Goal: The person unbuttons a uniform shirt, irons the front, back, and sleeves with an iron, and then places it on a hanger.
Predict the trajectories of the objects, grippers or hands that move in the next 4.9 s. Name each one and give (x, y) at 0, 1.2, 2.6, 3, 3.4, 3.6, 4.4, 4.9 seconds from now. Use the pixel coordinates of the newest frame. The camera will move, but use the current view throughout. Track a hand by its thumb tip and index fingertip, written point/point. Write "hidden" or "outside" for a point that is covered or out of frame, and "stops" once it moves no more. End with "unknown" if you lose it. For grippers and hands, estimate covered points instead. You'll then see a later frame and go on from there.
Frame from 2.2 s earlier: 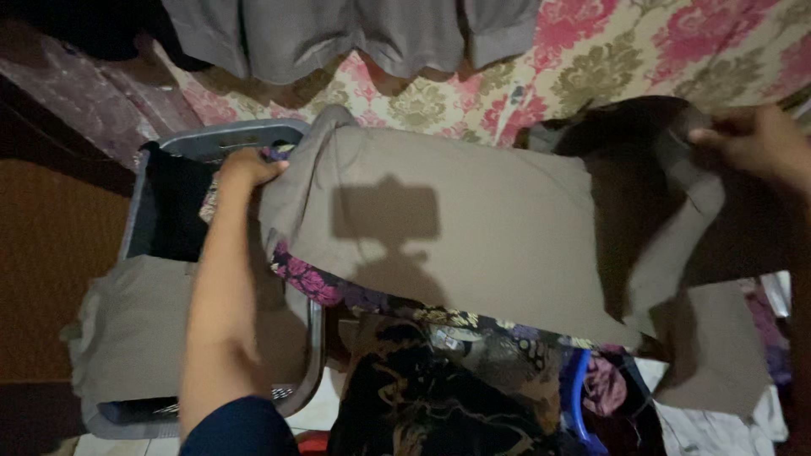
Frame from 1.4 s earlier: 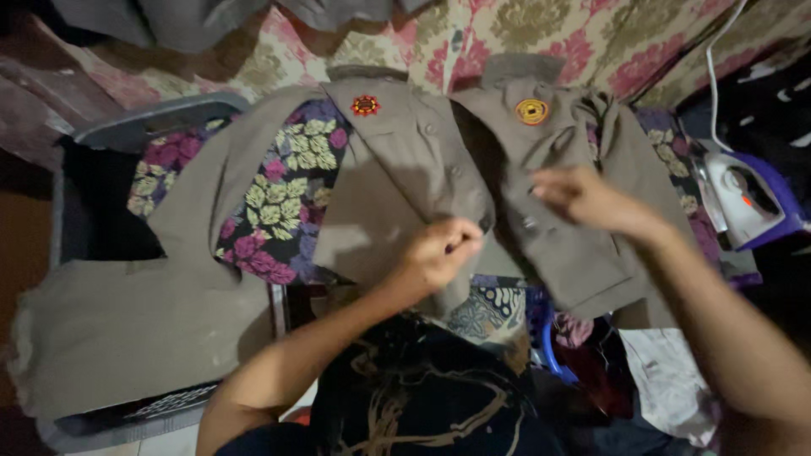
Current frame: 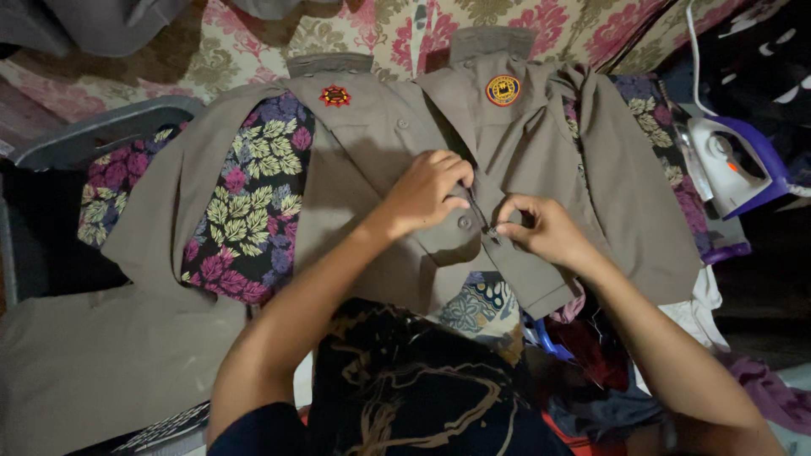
gray-brown uniform shirt with badges: (456, 171) (450, 167) (444, 165) stops
left hand: (466, 206)/(463, 186) (461, 211)/(457, 202) (468, 211)/(462, 199) (492, 305)/(458, 254) (457, 229)/(460, 196) (456, 217)/(465, 206) (449, 222)/(454, 207) (452, 225)/(451, 223)
right hand: (498, 230)/(504, 230) (489, 229)/(496, 225) (477, 222)/(480, 220) (467, 223)/(469, 215) (470, 229)/(471, 217) (474, 231)/(475, 224) (483, 236)/(486, 234) (481, 244)/(484, 242)

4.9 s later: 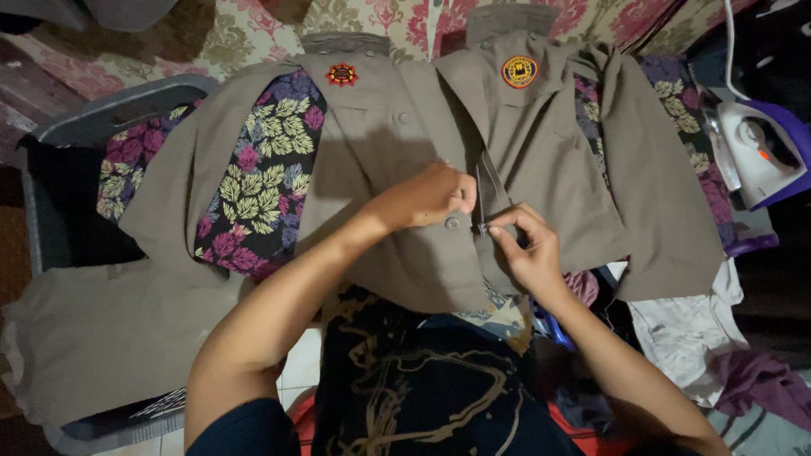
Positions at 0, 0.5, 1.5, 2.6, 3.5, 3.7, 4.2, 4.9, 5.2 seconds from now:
gray-brown uniform shirt with badges: (454, 149) (453, 151) (455, 152) (452, 153) (444, 158) (441, 158) (434, 158) (437, 155) (443, 153)
left hand: (464, 208)/(463, 207) (470, 204)/(471, 205) (470, 218)/(473, 214) (475, 251)/(463, 232) (471, 241)/(453, 242) (471, 246)/(458, 250) (474, 250)/(461, 251) (404, 209)/(407, 198) (350, 82)/(321, 97)
right hand: (493, 229)/(496, 227) (491, 230)/(494, 228) (491, 234)/(490, 230) (487, 238)/(489, 233) (476, 224)/(476, 224) (473, 224)/(474, 221) (454, 169)/(454, 161) (435, 24)/(439, 17) (525, 63)/(547, 58)

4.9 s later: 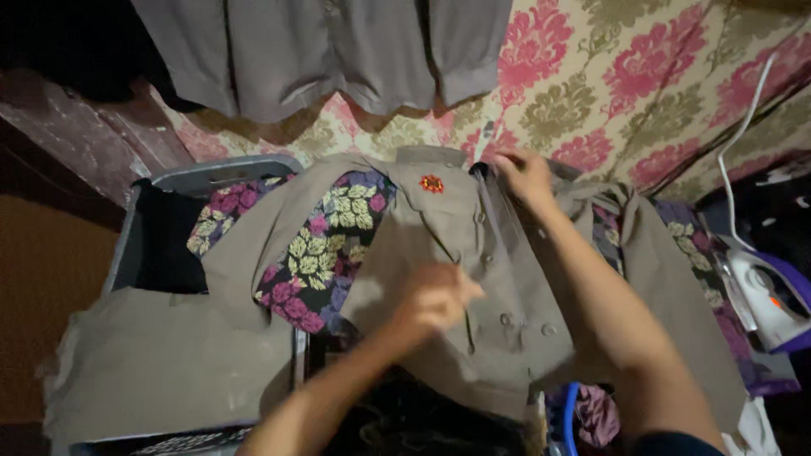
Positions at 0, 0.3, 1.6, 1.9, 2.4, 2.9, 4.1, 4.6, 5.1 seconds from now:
gray-brown uniform shirt with badges: (494, 260) (494, 260) (484, 287) (487, 292) (492, 294) (501, 299) (514, 302) (518, 301) (495, 299)
left hand: (466, 300)/(469, 291) (427, 191)/(400, 197) (510, 252)/(501, 236) (481, 256)/(486, 231) (470, 254)/(481, 253) (484, 264)/(490, 256) (534, 361)/(510, 355) (536, 288)/(530, 263) (486, 236)/(487, 230)
right hand: (502, 162)/(506, 157) (572, 201)/(590, 200) (499, 249)/(490, 234) (521, 253)/(518, 247) (518, 275)/(509, 267) (557, 326)/(547, 308) (550, 275)/(547, 269) (586, 242)/(579, 233) (628, 253)/(630, 244)

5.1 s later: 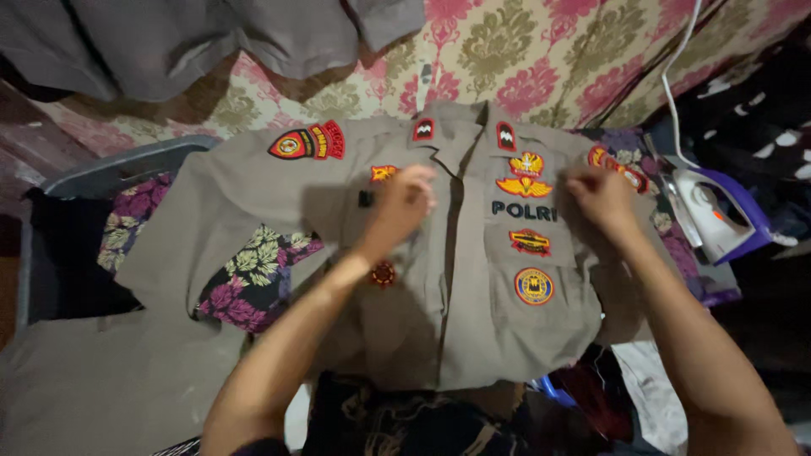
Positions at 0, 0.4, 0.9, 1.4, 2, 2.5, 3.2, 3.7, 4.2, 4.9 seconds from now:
gray-brown uniform shirt with badges: (452, 251) (453, 258) (448, 237) (443, 197) (416, 143) (420, 106) (425, 157) (422, 189) (417, 191) (441, 9)
left hand: (429, 193)/(429, 185) (290, 237)/(285, 255) (312, 199)/(307, 193) (313, 103)/(298, 94) outside outside (290, 130)/(287, 117) (302, 211)/(301, 213) (284, 232)/(277, 227) outside
right hand: (570, 183)/(571, 174) (596, 236)/(605, 255) (597, 248)/(596, 270) (650, 133)/(657, 104) (714, 29)/(671, 11) outside (544, 123)/(554, 129) (553, 230)/(564, 215) (589, 211)/(581, 218) outside

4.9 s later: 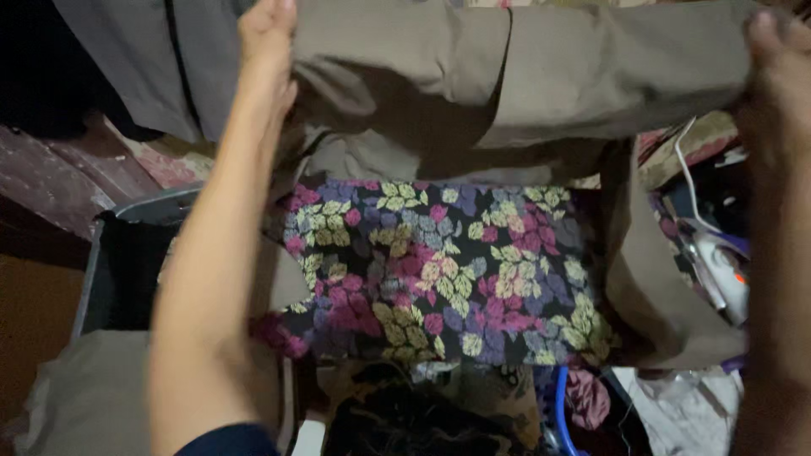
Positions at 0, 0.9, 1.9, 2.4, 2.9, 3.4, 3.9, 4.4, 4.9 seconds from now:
gray-brown uniform shirt with badges: (488, 101) (454, 299) (464, 288) (460, 300) (460, 310) (469, 300) (469, 300) (469, 300) (480, 265)
purple and white clothes iron: (722, 272) (722, 272) (722, 272) (722, 272) (722, 272) (722, 272) (722, 272) (745, 237) (754, 199)
left hand: outside (294, 358)/(310, 341) (343, 258)/(318, 239) (332, 286)/(326, 262) (426, 259)/(411, 234) (420, 241)/(412, 219) (433, 222)/(431, 219) (588, 277)/(587, 234) (657, 197)/(642, 167)
right hand: (759, 25)/(732, 22) (681, 388)/(652, 368) (632, 287)/(648, 269) (629, 302)/(640, 258) (519, 254)/(530, 229) (512, 241)/(530, 211) (528, 279)/(547, 240) (742, 234)/(776, 225) (767, 195)/(790, 178)

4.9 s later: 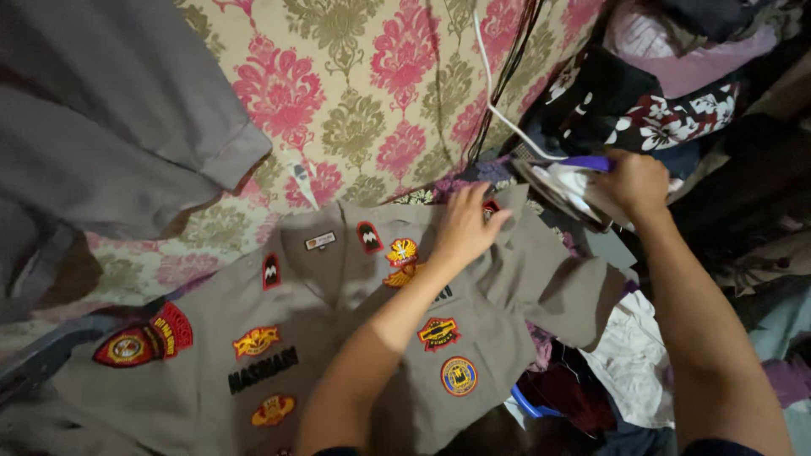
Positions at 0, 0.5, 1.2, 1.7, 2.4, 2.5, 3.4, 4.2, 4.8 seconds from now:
gray-brown uniform shirt with badges: (348, 367) (364, 358) (366, 357) (390, 363) (380, 365) (380, 363) (381, 373) (359, 394) (369, 389)
purple and white clothes iron: (583, 187) (453, 194) (628, 164) (557, 306) (454, 280) (458, 287) (436, 312) (427, 383) (362, 443)
left hand: (506, 211)/(485, 184) (509, 284)/(522, 275) (483, 148)/(494, 137) (428, 215)/(421, 206) (415, 205)/(408, 199) (406, 202)/(395, 192) (386, 232)/(380, 210) (284, 279)/(287, 266) (199, 296)/(202, 293)
right hand: (592, 173)/(604, 154) (472, 189)/(462, 175) (625, 151)/(641, 151) (571, 293)/(560, 281) (465, 268)/(463, 236) (466, 273)/(464, 241) (450, 279)/(449, 250) (455, 351)/(431, 318) (415, 378)/(395, 337)

